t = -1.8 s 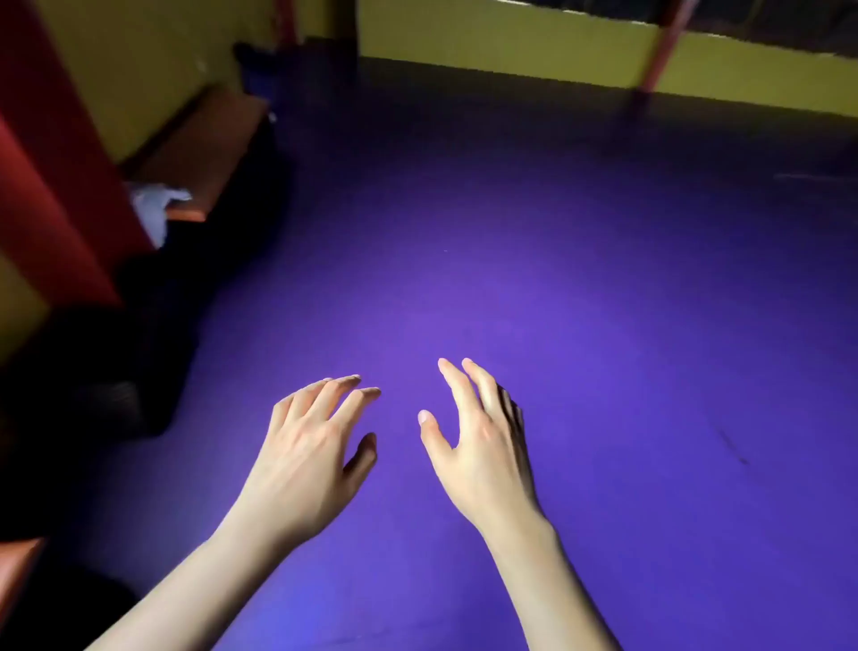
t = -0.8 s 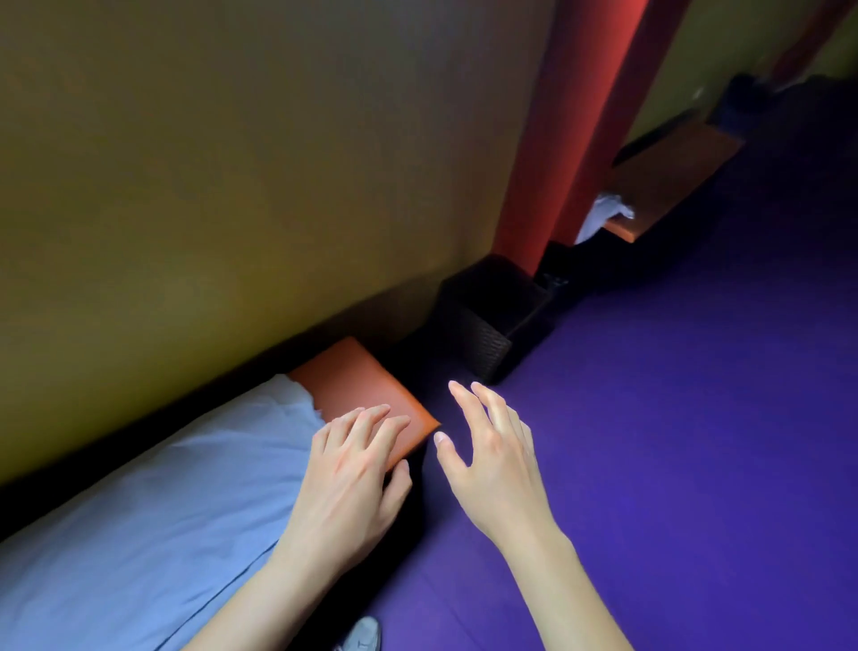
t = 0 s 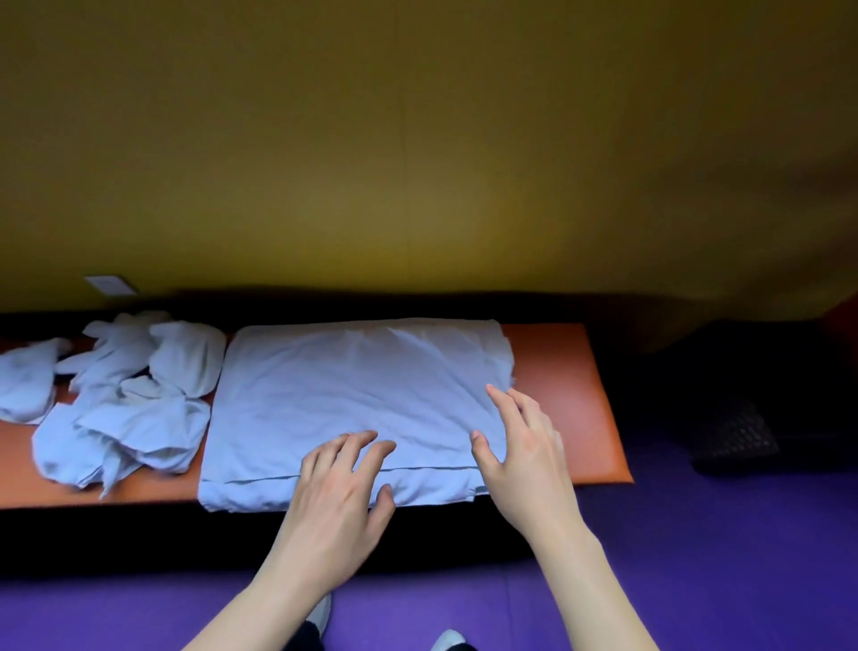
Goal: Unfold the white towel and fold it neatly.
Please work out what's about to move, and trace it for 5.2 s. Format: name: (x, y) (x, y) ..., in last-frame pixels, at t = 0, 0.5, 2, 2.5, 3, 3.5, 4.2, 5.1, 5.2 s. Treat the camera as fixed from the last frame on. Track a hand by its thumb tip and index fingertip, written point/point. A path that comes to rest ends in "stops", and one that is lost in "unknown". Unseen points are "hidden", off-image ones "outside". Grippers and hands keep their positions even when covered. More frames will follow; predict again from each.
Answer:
small white towel: (359, 400) (359, 400) (334, 437) (302, 464) (301, 430) (276, 424) (244, 445) (242, 480) (241, 489)
left hand: (383, 490)/(387, 456) (350, 465)/(355, 445) (411, 481)/(417, 469) (407, 438)/(408, 439) (361, 432)/(369, 436) (293, 443)/(296, 442) (225, 475)/(223, 487) (212, 476)/(207, 477) (208, 483)/(203, 483)
right hand: (480, 435)/(493, 390) (418, 427)/(426, 398) (495, 443)/(507, 439) (400, 424)/(402, 428) (418, 334)/(425, 343) (360, 293)/(362, 289) (257, 340)/(258, 334) (349, 468)/(353, 467) (347, 477)/(348, 466)

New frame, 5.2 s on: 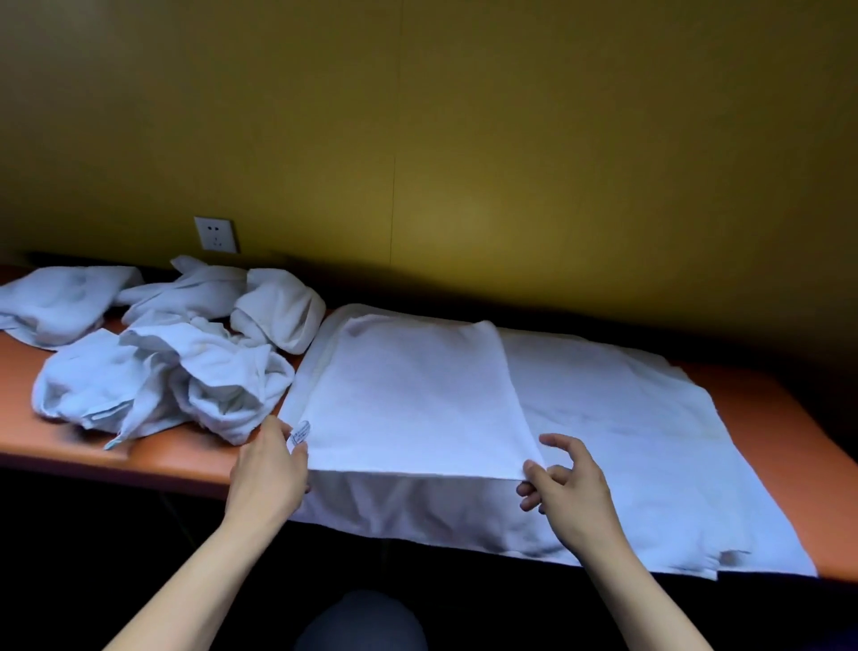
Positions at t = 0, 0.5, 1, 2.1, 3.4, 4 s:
small white towel: (409, 399) (429, 473) (425, 418) (396, 400) (417, 385) (649, 410)
left hand: (297, 441)/(290, 438) (285, 540)/(294, 514) (327, 361)/(326, 371) (348, 423)/(337, 396) (389, 387)/(387, 389) (629, 401)/(604, 362)
right hand: (532, 467)/(537, 444) (580, 578)/(576, 555) (523, 354)/(523, 365) (454, 363)/(453, 370) (453, 372)/(451, 373) (687, 401)/(685, 400)

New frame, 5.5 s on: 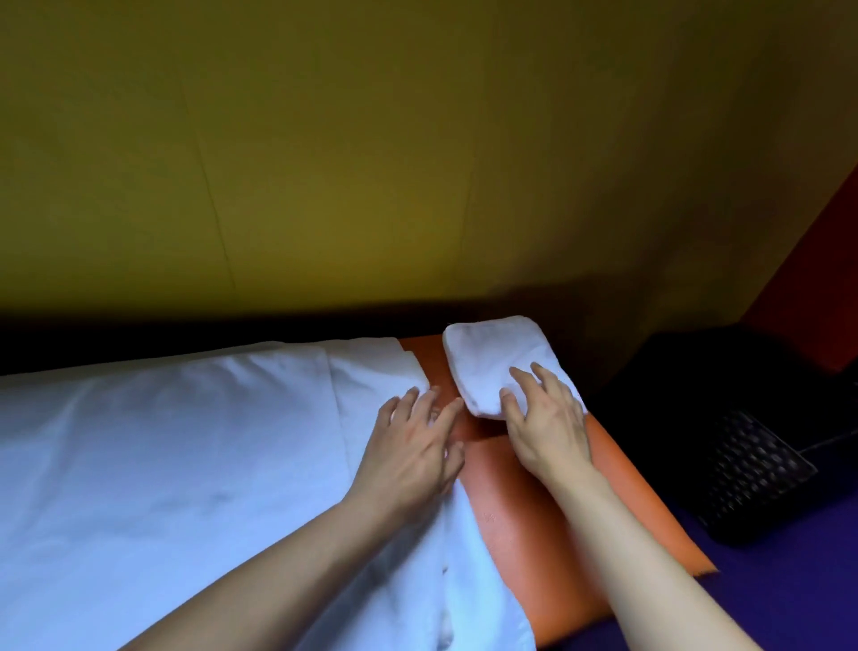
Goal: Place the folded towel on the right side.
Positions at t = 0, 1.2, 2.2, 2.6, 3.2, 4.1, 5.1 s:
thick white towel: (188, 483) outside outside outside outside outside outside
left hand: (452, 448)/(446, 421) outside unknown
right hand: (506, 393)/(514, 370) (298, 470)/(309, 489) outside outside outside unknown

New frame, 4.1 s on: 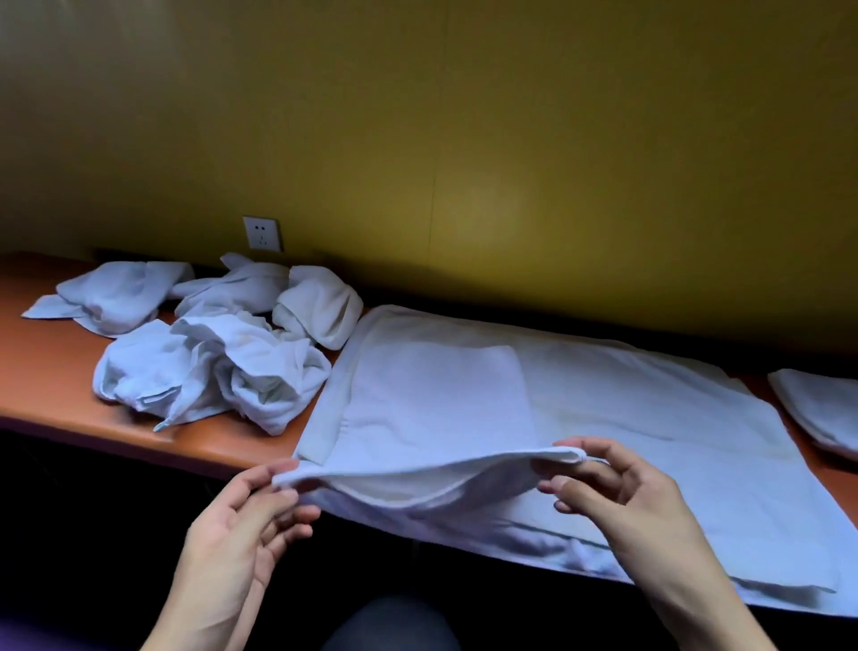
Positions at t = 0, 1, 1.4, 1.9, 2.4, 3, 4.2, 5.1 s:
thick white towel: (432, 423) (443, 387) (443, 383) (458, 408) (405, 392) (408, 409) (802, 502) outside
left hand: (294, 497)/(298, 464) (382, 344)/(362, 331) (372, 418)/(356, 396) (379, 470)/(396, 436) (349, 459)/(364, 431) (390, 399)/(368, 433) (787, 533)/(719, 430) outside
right hand: (556, 484)/(557, 457) (508, 343)/(511, 340) (518, 417)/(533, 422) (541, 416)/(540, 422) (385, 430)/(386, 423) (448, 386)/(458, 390) (794, 458)/(787, 459) outside

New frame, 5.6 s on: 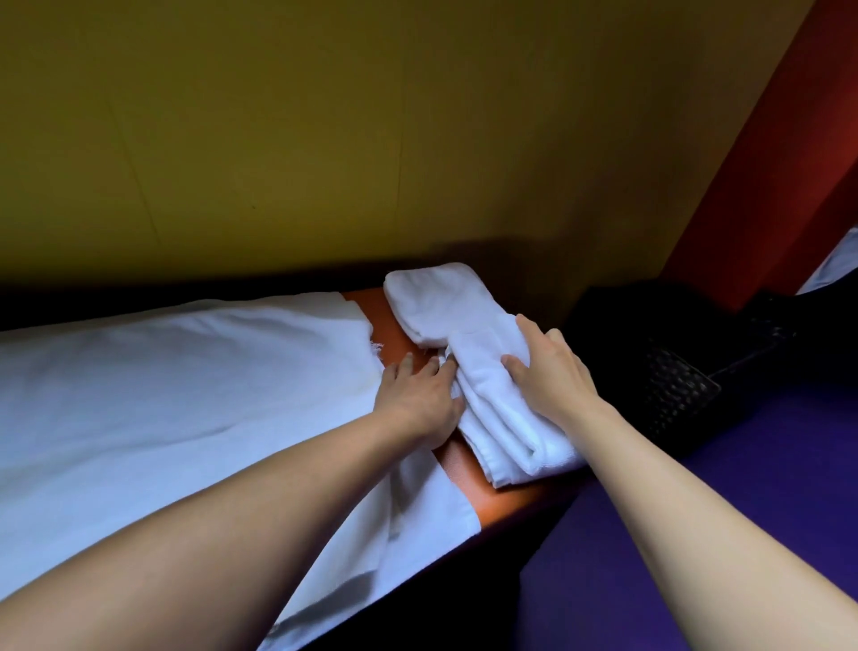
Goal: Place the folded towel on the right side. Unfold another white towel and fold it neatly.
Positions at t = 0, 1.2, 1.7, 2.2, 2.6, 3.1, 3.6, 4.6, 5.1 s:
thick white towel: (509, 405) (177, 469) stops
white towel with label: (154, 416) (154, 416) outside outside outside outside outside outside hidden
left hand: (462, 392)/(452, 348) (335, 585)/(343, 519) (220, 495)/(247, 412) (307, 483)/(290, 490) (138, 461)/(103, 478) unknown
right hand: (506, 351)/(523, 311) (382, 401)/(387, 381) (350, 403)/(339, 455) (340, 324)/(359, 348) (318, 290)/(307, 302) outside outside outside outside

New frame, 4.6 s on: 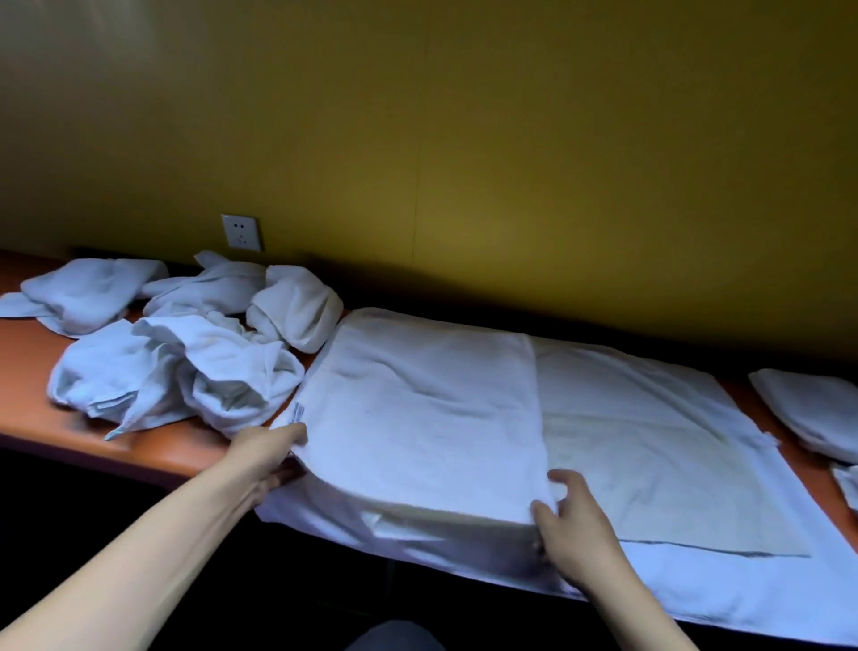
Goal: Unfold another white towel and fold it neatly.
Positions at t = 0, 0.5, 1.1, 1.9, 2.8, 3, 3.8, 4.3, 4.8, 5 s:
white towel with label: (422, 416) (424, 455) (426, 452) (415, 432) (464, 392) (474, 403) (479, 424) (530, 430) (747, 422) (823, 409)
left hand: (306, 444)/(304, 436) (249, 507)/(251, 484) (268, 433)/(260, 453) (308, 403)/(285, 412) (490, 422)/(488, 389) (531, 439)/(533, 413) (441, 420)/(426, 406) (516, 424)/(494, 369) (725, 422)/(725, 376) (790, 401)/(785, 362)
right hand: (539, 506)/(548, 476) (621, 502)/(626, 515) (580, 406)/(573, 413) (479, 391)/(472, 382) (515, 389)/(478, 406) (524, 399)/(525, 405) (524, 427)/(544, 443) (583, 432)/(583, 425) (806, 436)/(808, 425) outside

